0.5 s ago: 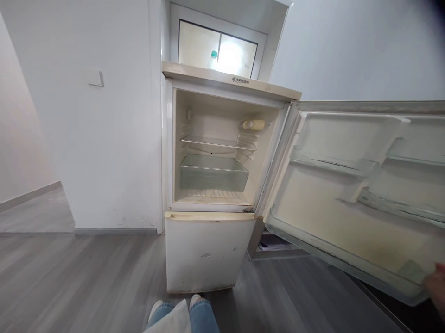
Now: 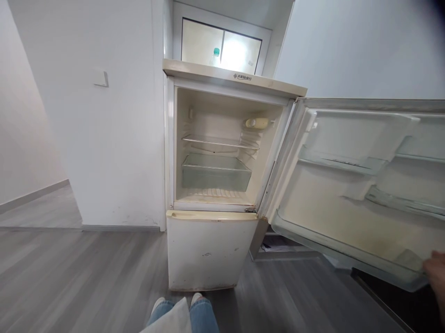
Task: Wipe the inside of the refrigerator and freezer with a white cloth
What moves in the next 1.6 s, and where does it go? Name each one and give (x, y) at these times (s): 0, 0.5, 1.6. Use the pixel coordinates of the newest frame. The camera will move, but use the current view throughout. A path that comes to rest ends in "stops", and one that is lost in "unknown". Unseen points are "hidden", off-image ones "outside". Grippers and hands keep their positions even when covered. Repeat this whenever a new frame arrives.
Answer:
white cloth: hidden (183, 321) (199, 327)

